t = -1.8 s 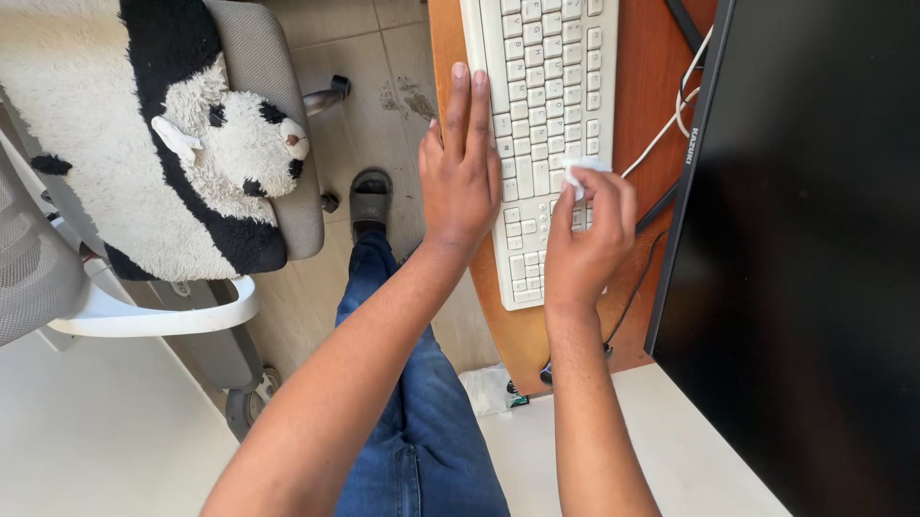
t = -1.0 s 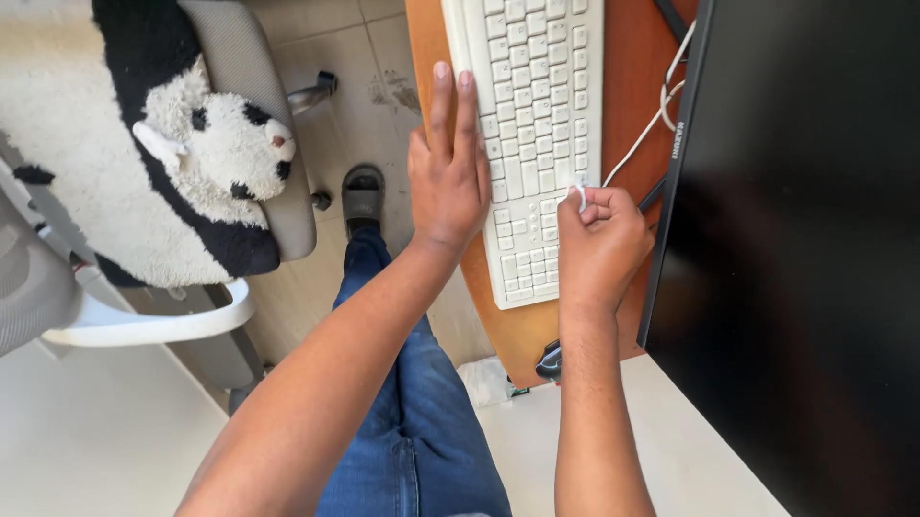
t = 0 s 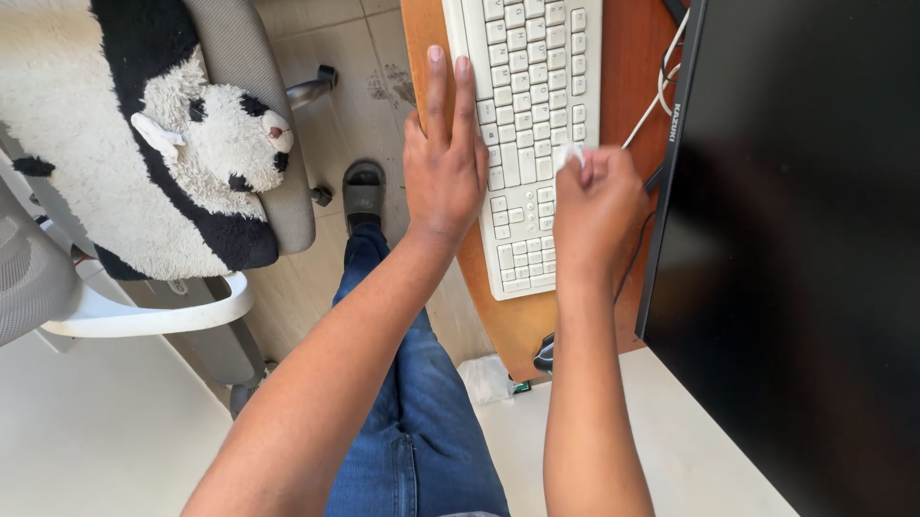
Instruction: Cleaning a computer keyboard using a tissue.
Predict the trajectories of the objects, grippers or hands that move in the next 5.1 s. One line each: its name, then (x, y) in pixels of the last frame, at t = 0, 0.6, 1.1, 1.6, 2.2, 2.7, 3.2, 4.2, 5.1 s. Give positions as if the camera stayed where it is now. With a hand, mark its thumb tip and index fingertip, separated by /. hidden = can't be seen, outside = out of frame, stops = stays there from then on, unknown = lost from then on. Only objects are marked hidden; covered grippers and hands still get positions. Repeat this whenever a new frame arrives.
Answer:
small crumpled white tissue: (571, 155) (569, 170) (569, 157) (569, 148) (575, 139) (580, 126) (586, 122) (571, 141) outside
right hand: (568, 157)/(577, 166) (572, 165)/(581, 177) (568, 148)/(581, 155) (561, 147)/(573, 151) (565, 149)/(574, 152) (566, 140)/(577, 140) (568, 141)/(577, 140) (570, 166)/(566, 144) outside

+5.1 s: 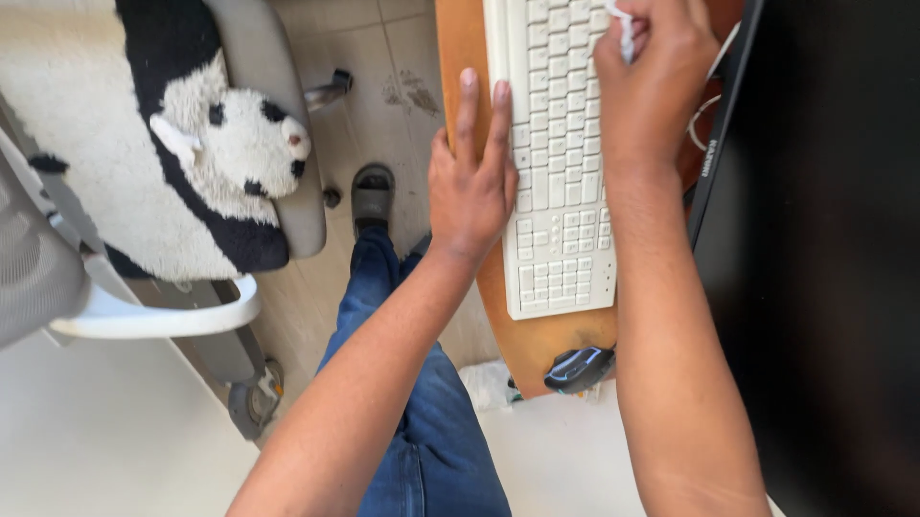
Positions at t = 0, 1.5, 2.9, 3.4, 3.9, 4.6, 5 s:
small crumpled white tissue: (622, 26) (631, 26) (600, 148) (585, 275) (594, 400) outside outside
left hand: (496, 154)/(504, 87) (499, 149)/(511, 76) (504, 159)/(513, 95) (524, 219)/(509, 169) outside outside outside
right hand: (618, 25)/(623, 13) (627, 12)/(639, 27) (598, 153)/(613, 154) (634, 318)/(631, 308) outside outside outside

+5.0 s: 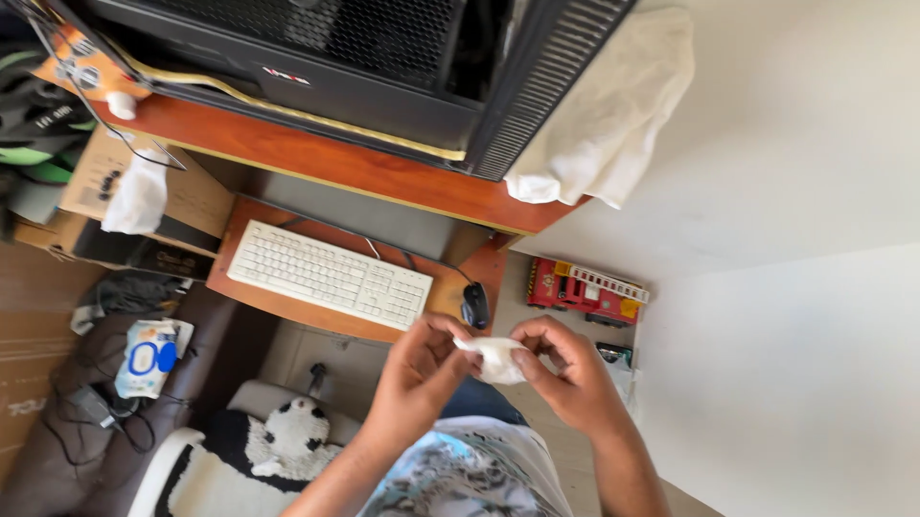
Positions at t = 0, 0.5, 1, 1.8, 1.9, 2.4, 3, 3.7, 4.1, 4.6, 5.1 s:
small crumpled white tissue: (493, 358) (525, 304) (539, 289) (567, 201) (555, 207) stops
large white cloth: (607, 118) (607, 118) (618, 121) (775, 239) (755, 267) (644, 387) (593, 441) (670, 512) outside outside outside
left hand: (473, 361)/(469, 347) (518, 310)/(515, 299) (538, 301)/(563, 283) (640, 279)/(610, 197) (625, 288)/(594, 195) (539, 367)/(543, 349) (569, 432)/(577, 400) (699, 505)/(686, 458) outside outside/(762, 509) (724, 454)/(717, 469)
right hand: (516, 359)/(516, 350) (619, 267)/(619, 250) (643, 154)/(734, 88) (841, 248)/(914, 211) (835, 275)/(904, 241) (712, 409)/(719, 375) (642, 454)/(656, 411) outside outside outside outside

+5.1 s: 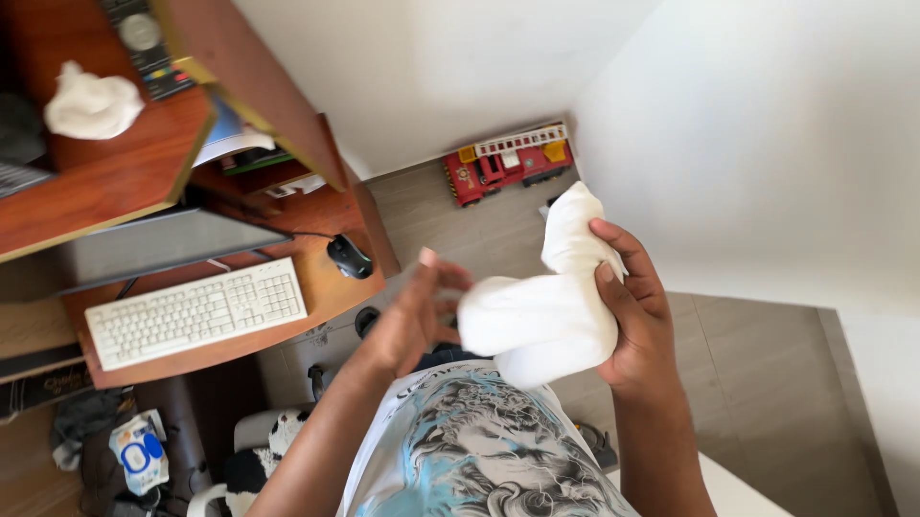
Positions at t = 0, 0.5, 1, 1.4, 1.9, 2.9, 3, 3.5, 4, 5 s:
large white cloth: (553, 304) (434, 267) (377, 294) (364, 345) (281, 361) (227, 298) (240, 313) (195, 460) (299, 407) (250, 306)
left hand: (416, 257)/(454, 270) (381, 305)/(359, 258) (256, 274)/(277, 270) (357, 386)/(328, 302) (229, 381)/(208, 347) (135, 373)/(126, 362) (149, 387)/(145, 378) (254, 416)/(215, 397) (229, 436)/(203, 435) (250, 351)/(244, 349)
right hand: (600, 271)/(593, 228) (536, 248)/(505, 205) (439, 279)/(437, 231) (396, 341)/(387, 308) (377, 344)/(364, 328) (303, 225)/(310, 220) (315, 242)/(320, 235) (311, 362)/(285, 342) (335, 371)/(330, 366) (229, 296)/(241, 281)

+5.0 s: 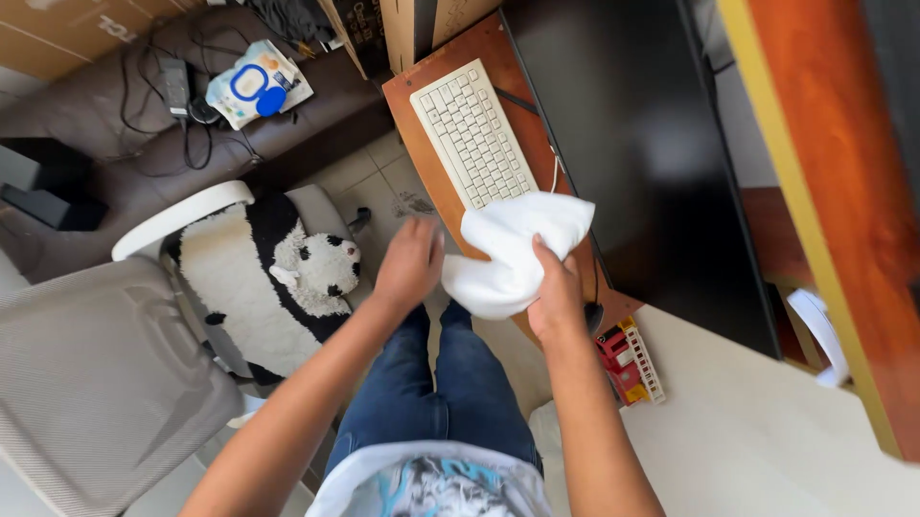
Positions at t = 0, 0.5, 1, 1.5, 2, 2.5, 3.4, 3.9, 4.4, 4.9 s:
large white cloth: (517, 250) (505, 162) (507, 150) (508, 142) (541, 242) (501, 125) (510, 165) (539, 261) (496, 181) (514, 226)
left hand: (441, 239)/(436, 223) (452, 124)/(436, 83) (445, 121)/(425, 83) (437, 130)/(424, 88) (439, 123)/(425, 87) (440, 130)/(425, 90) (437, 135)/(425, 98) (431, 134)/(419, 95) (427, 134)/(416, 96) (423, 132)/(419, 94)
right hand: (540, 238)/(539, 223) (485, 217)/(478, 167) (477, 199)/(479, 148) (472, 154)/(474, 118) (511, 280)/(501, 232) (473, 115)/(474, 87) (473, 166)/(479, 136) (504, 270)/(507, 252) (464, 178)/(464, 159) (473, 233)/(478, 224)

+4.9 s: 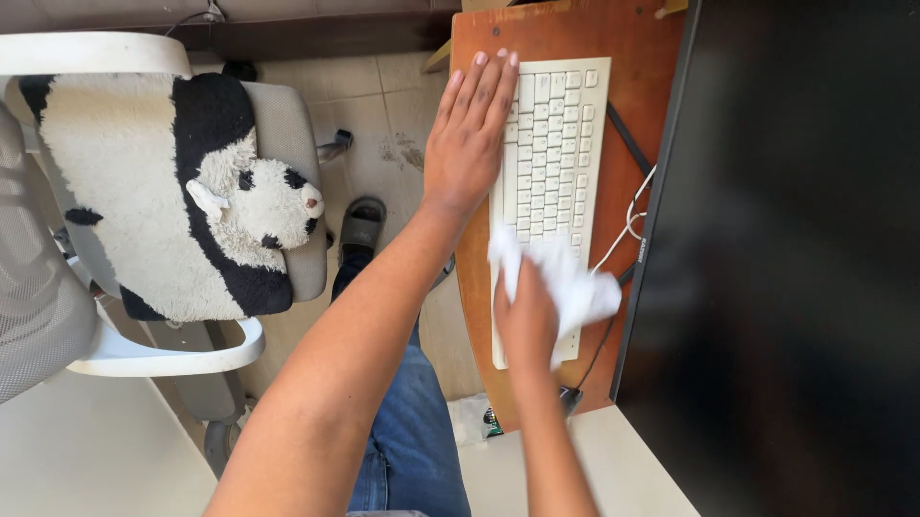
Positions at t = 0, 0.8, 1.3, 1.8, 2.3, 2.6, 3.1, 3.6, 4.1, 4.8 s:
large white cloth: (558, 284) (607, 154) (572, 374) (547, 420) outside outside outside outside outside outside
left hand: (490, 114)/(510, 57) (497, 114)/(517, 62) (493, 117)/(517, 61) (485, 267)/(474, 189) outside outside outside outside outside outside
right hand: (503, 272)/(512, 259) (591, 65)/(617, 34) (561, 364)/(575, 338) (579, 404)/(590, 371) outside outside outside outside outside outside

